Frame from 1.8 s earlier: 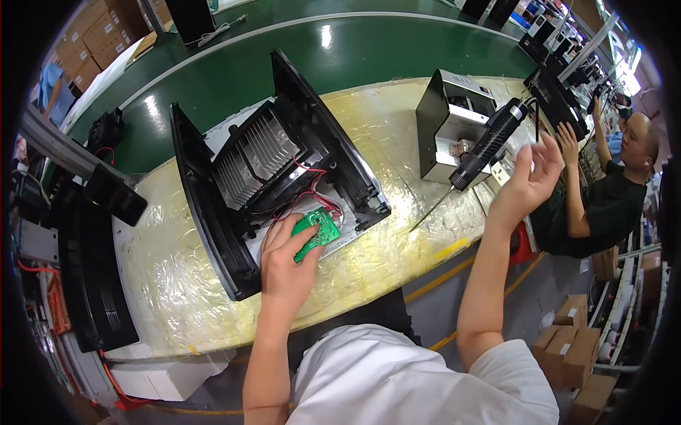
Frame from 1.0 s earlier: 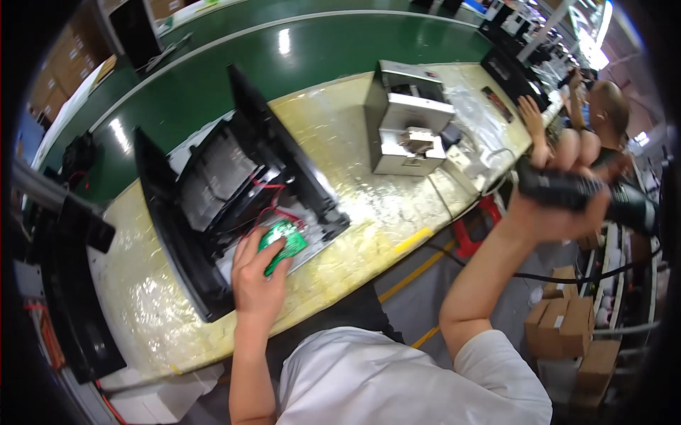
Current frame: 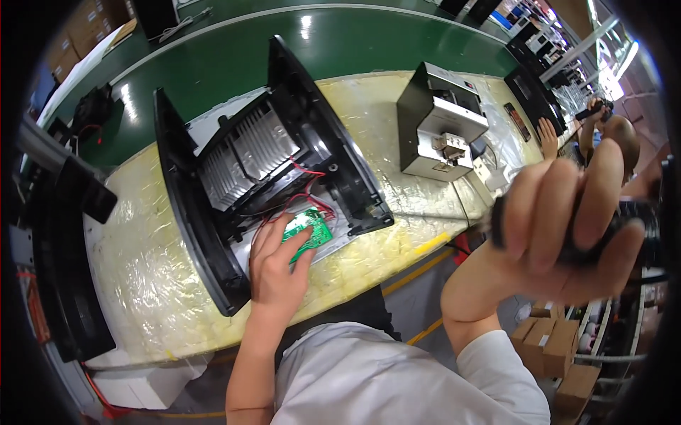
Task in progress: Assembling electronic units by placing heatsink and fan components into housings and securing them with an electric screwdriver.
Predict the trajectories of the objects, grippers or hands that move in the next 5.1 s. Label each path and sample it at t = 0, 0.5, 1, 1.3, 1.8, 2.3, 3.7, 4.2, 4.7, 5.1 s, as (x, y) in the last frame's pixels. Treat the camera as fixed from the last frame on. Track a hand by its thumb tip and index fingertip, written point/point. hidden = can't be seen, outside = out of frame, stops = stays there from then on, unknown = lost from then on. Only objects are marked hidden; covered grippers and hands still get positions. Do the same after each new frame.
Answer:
black electric screwdriver: (591, 232) (409, 93) (395, 91) (394, 90) (389, 92) (618, 183) (384, 119) (343, 93) (601, 135) (557, 109)
left hand: (308, 254)/(305, 233) (316, 257)/(314, 235) (317, 257)/(316, 234) (316, 256)/(316, 233) (315, 256)/(316, 235) (309, 249)/(307, 226) (293, 268)/(296, 250) (297, 261)/(298, 249) (283, 251)/(282, 239) (284, 260)/(281, 247)
right hand: (639, 229)/(604, 203) (291, 148)/(362, 46) (280, 152)/(303, 141) (283, 146)/(332, 78) (286, 149)/(328, 81) (593, 140)/(563, 151) (253, 180)/(302, 78) (243, 174)/(267, 101) (576, 106)/(586, 91) (525, 105)/(528, 93)

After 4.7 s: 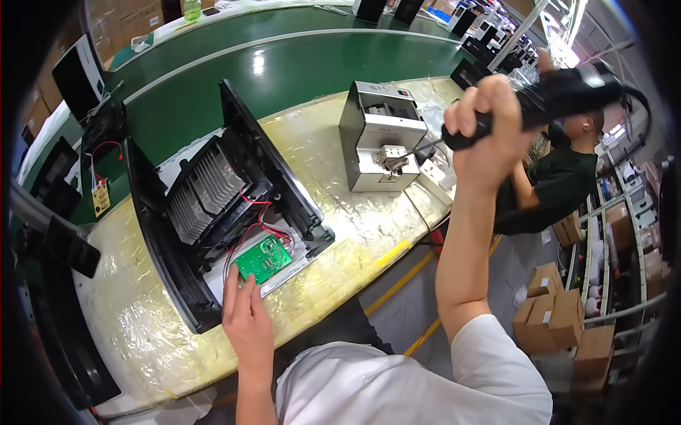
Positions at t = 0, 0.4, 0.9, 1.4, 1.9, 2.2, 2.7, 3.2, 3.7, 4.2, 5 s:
black electric screwdriver: (532, 106) (480, 94) (394, 218) (345, 208) (325, 159) (539, 174) (425, 143) stops
black and white housing: (223, 207) (223, 207) (223, 207) (223, 207) (223, 207) (223, 207) (223, 207) (216, 236) (207, 229) (313, 42) (313, 42)
heatsink and fan assembly: (209, 189) (209, 189) (209, 189) (209, 189) (209, 189) (209, 189) (209, 195) (229, 242) (202, 245) (309, 38) (309, 38)
green circuit board: (263, 259) (255, 265) (261, 272) (256, 271) (251, 269) (267, 303) (267, 303) (267, 303) (251, 289) (271, 102) (271, 102)
heatsink and fan assembly: (104, 125) (104, 125) (104, 125) (104, 125) (104, 125) (104, 125) (104, 125) (104, 125) (104, 125) (104, 125) (151, 89)
left hand: (251, 290)/(248, 279) (253, 298)/(248, 287) (271, 298)/(264, 289) unknown
right hand: (497, 84)/(511, 64) (445, 101)/(449, 86) (255, 289)/(286, 281) (229, 284)/(234, 215) (249, 247)/(255, 178) (520, 150)/(505, 158) (343, 212)/(363, 151) (314, 225)/(305, 164) (307, 278)/(315, 206) (278, 183)/(293, 127) (228, 245)/(209, 226)

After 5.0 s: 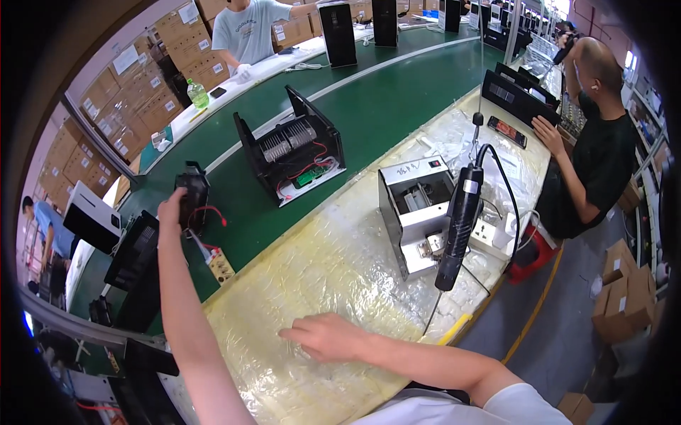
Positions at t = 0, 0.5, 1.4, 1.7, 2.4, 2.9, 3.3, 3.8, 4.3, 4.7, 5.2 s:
black and white housing: (136, 266) (136, 266) (197, 299) (253, 421) stops
heatsink and fan assembly: (191, 198) (194, 226) (328, 300) (206, 403) outside outside (211, 361) (231, 347) (235, 348) (239, 353) (254, 333)
green circuit board: (220, 267) (285, 372) (358, 381) (326, 421) (325, 386) (325, 371) (299, 345) (303, 345) (305, 344) (310, 344) (321, 344)
left hand: (177, 189)/(172, 197) (144, 256)/(179, 235) (220, 311)/(206, 306) outside/(219, 424) (304, 414)/outside (326, 408)/(311, 405) (306, 379)/(289, 365) (309, 378)/(297, 366) (310, 379)/(297, 366) (314, 378)/(302, 365) (324, 381)/(313, 367)
right hand: (303, 345)/(283, 334) (268, 319)/(297, 220) (327, 336)/(390, 252) (270, 394)/(226, 398) outside/(183, 414) outside/(203, 407) (257, 366)/(191, 347) (267, 348)/(214, 341) (279, 347)/(218, 344) (280, 352)/(224, 348) (294, 343)/(241, 321)

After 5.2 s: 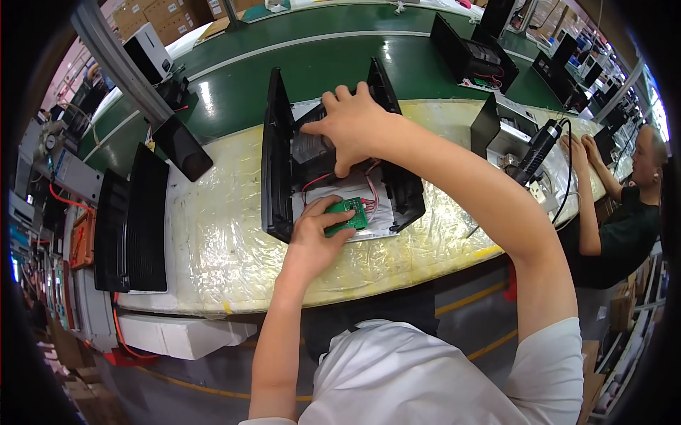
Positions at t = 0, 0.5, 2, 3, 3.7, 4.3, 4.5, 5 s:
black electric screwdriver: (537, 152) (537, 152) (606, 169) (568, 106) (458, 98) (426, 89) (415, 94) (593, 144)
heatsink and fan assembly: (321, 143) (341, 133) stops
green circuit board: (347, 216) (366, 217) (375, 207) (364, 206) (371, 213) (370, 213) (367, 213) (373, 207)
left hand: (351, 234)/(350, 212) (368, 233)/(365, 213) (374, 228)/(373, 211) (362, 226)/(361, 209) (375, 233)/(374, 217) (374, 232)/(374, 217) (374, 231)/(374, 217) (371, 227)/(370, 210)
right hand: (352, 171)/(311, 131) (537, 154)/(547, 136) (601, 158)/(585, 172) (542, 107)/(554, 88) (375, 134)/(422, 76) (357, 139)/(386, 86) (352, 142)/(374, 94) (538, 123)/(535, 133)

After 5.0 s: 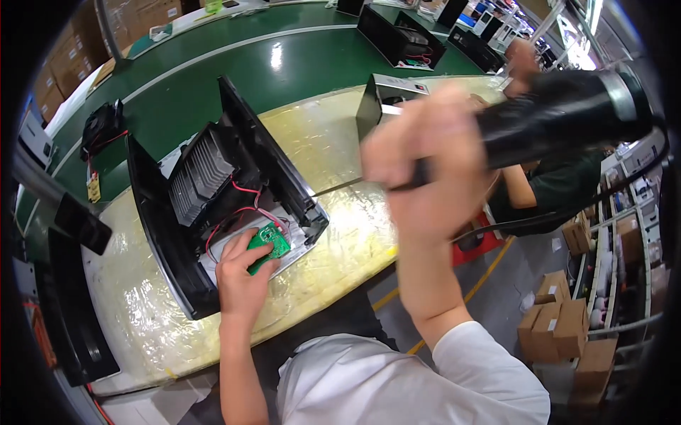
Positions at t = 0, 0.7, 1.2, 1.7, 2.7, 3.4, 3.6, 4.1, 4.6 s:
black electric screwdriver: (527, 127) (520, 111) (339, 105) (262, 122) (474, 68) (560, 188) (550, 205) (533, 250) (404, 167)
green circuit board: (268, 246) (273, 250) (281, 256) (275, 258) (277, 241) (276, 249) stops
left hand: (275, 267)/(268, 249) (265, 282)/(258, 271) (277, 285)/(276, 272) (279, 281)/(276, 273) (274, 272)/(271, 259) (337, 273)/(332, 255) (341, 275)/(338, 260) (331, 282)/(327, 271) (296, 294)/(279, 272)
right hand: (431, 114)/(429, 129) (484, 97)/(476, 108) (222, 203)/(252, 120) (204, 208)/(214, 133) (439, 72)/(449, 65) (543, 200)/(528, 90) (527, 229)/(553, 91) (456, 298)/(552, 129) (278, 236)/(299, 156)

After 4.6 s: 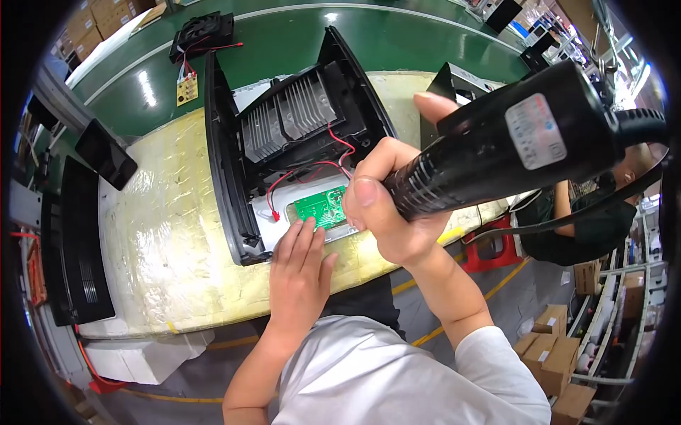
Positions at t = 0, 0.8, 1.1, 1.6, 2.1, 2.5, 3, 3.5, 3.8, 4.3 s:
black electric screwdriver: (500, 143) (438, 113) (484, 116) (522, 137) (497, 137) stops
black and white housing: (301, 151) (301, 151) (301, 151) (301, 151) (294, 148) (292, 155) (288, 155) (199, 150) (176, 55) (176, 55)
heatsink and fan assembly: (292, 117) (292, 117) (292, 117) (293, 106) (316, 123) (310, 158) (290, 154) (202, 151) (173, 48) (173, 48)
green circuit board: (322, 208) (315, 212) (316, 208) (325, 217) (325, 217) (325, 217) (318, 224) (246, 200) (189, 86) (189, 86)
heatsink and fan assembly: (202, 35) (202, 35) (202, 35) (202, 35) (202, 35) (202, 35) (202, 35) (202, 35) (202, 35) (269, 8)
left hand: (329, 259)/(319, 232) (325, 256)/(321, 235) (320, 255)/(321, 232) (290, 162)/(289, 62) (307, 186)/(324, 62) (306, 212)/(326, 112) (274, 197)/(240, 113) (191, 237)/(158, 195) (183, 94)/(169, 51) (286, 9)/outside
right hand: (361, 181)/(406, 104) (319, 179)/(356, 100) (377, 169)/(393, 123) (505, 132)/(528, 121) (406, 156)/(413, 103) (399, 162)/(401, 110) (380, 161)/(370, 123) (266, 107)/(254, 90) (224, 53)/(236, 35) (230, 129)/(227, 129)

